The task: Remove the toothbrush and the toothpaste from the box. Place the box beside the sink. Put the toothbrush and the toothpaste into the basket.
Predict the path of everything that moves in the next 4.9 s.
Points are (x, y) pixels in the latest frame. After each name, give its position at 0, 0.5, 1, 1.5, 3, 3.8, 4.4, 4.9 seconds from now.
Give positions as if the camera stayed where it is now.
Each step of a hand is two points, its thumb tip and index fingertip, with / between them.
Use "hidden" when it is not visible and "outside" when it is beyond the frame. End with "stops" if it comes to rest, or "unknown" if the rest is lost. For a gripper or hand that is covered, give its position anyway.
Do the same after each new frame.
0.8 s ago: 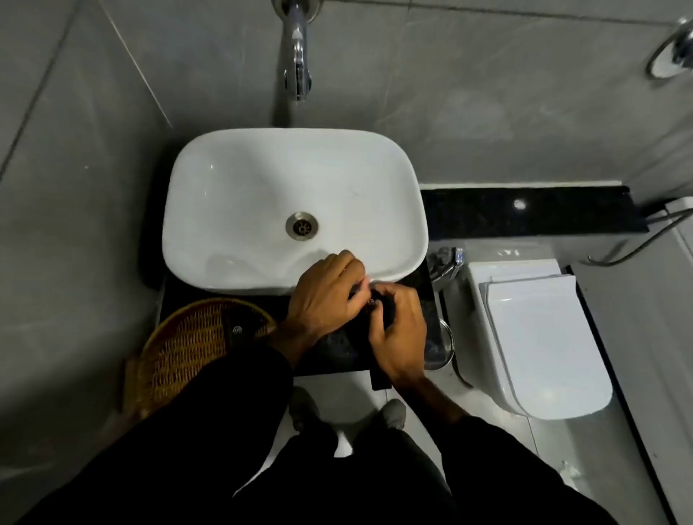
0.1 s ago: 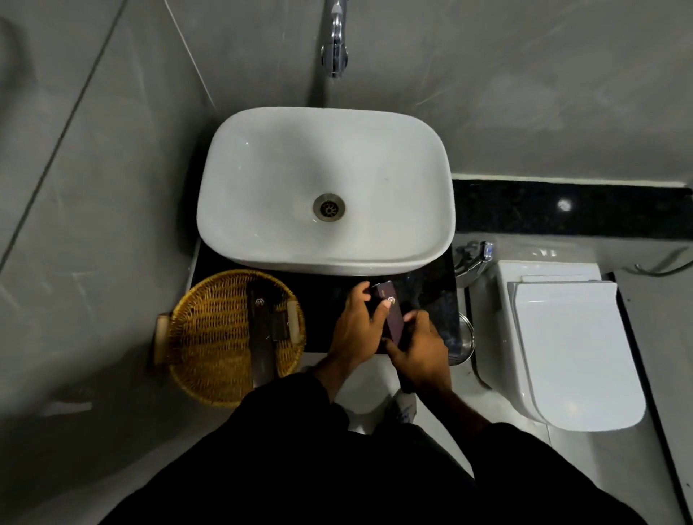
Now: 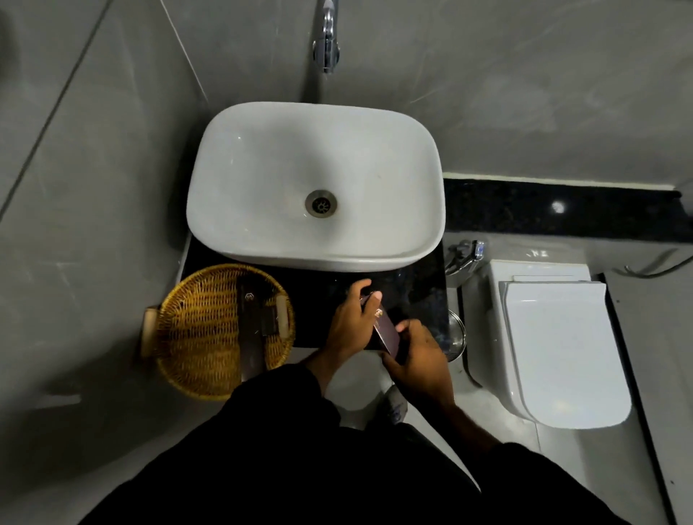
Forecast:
dark brown cardboard box: (384, 328) (449, 319) (515, 295) outside (493, 348) hidden hidden hidden
white toothbrush: hidden hidden hidden (432, 279) (433, 288) (347, 301) (180, 341) (179, 318)
small red and blue toothpaste tube: hidden hidden hidden (420, 305) (419, 323) (354, 368) (261, 359) (223, 330)
left hand: (377, 294)/(370, 284) (400, 294)/(414, 301) (412, 282)/(431, 290) (422, 277)/(424, 289) (411, 290)/(415, 307) (292, 292)/(305, 309) (170, 348)/(167, 339) (190, 317)/(181, 308)
right hand: (381, 354)/(398, 334) (450, 336)/(487, 300) (479, 303)/(502, 253) outside (498, 350)/(512, 327) (366, 373)/(369, 363) (268, 384)/(265, 372) (229, 345)/(236, 335)

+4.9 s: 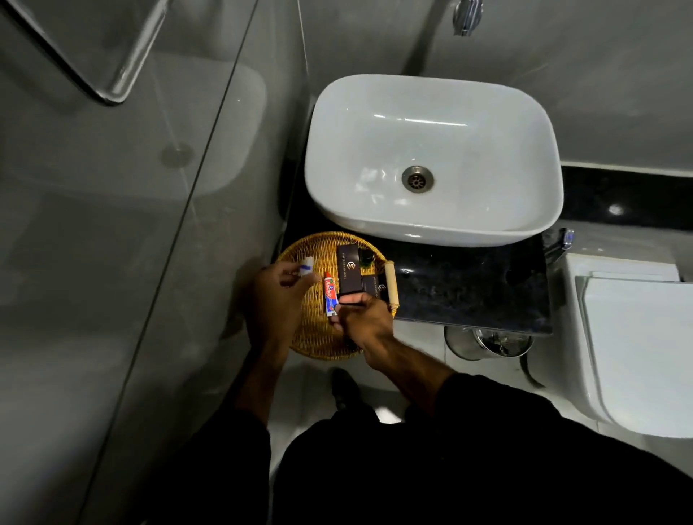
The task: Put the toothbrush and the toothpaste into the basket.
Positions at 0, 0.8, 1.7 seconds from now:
white toothbrush: (304, 275) (316, 305) (315, 296)
left hand: (317, 274)/(303, 267) (311, 269)/(313, 265) (304, 268)/(306, 272)

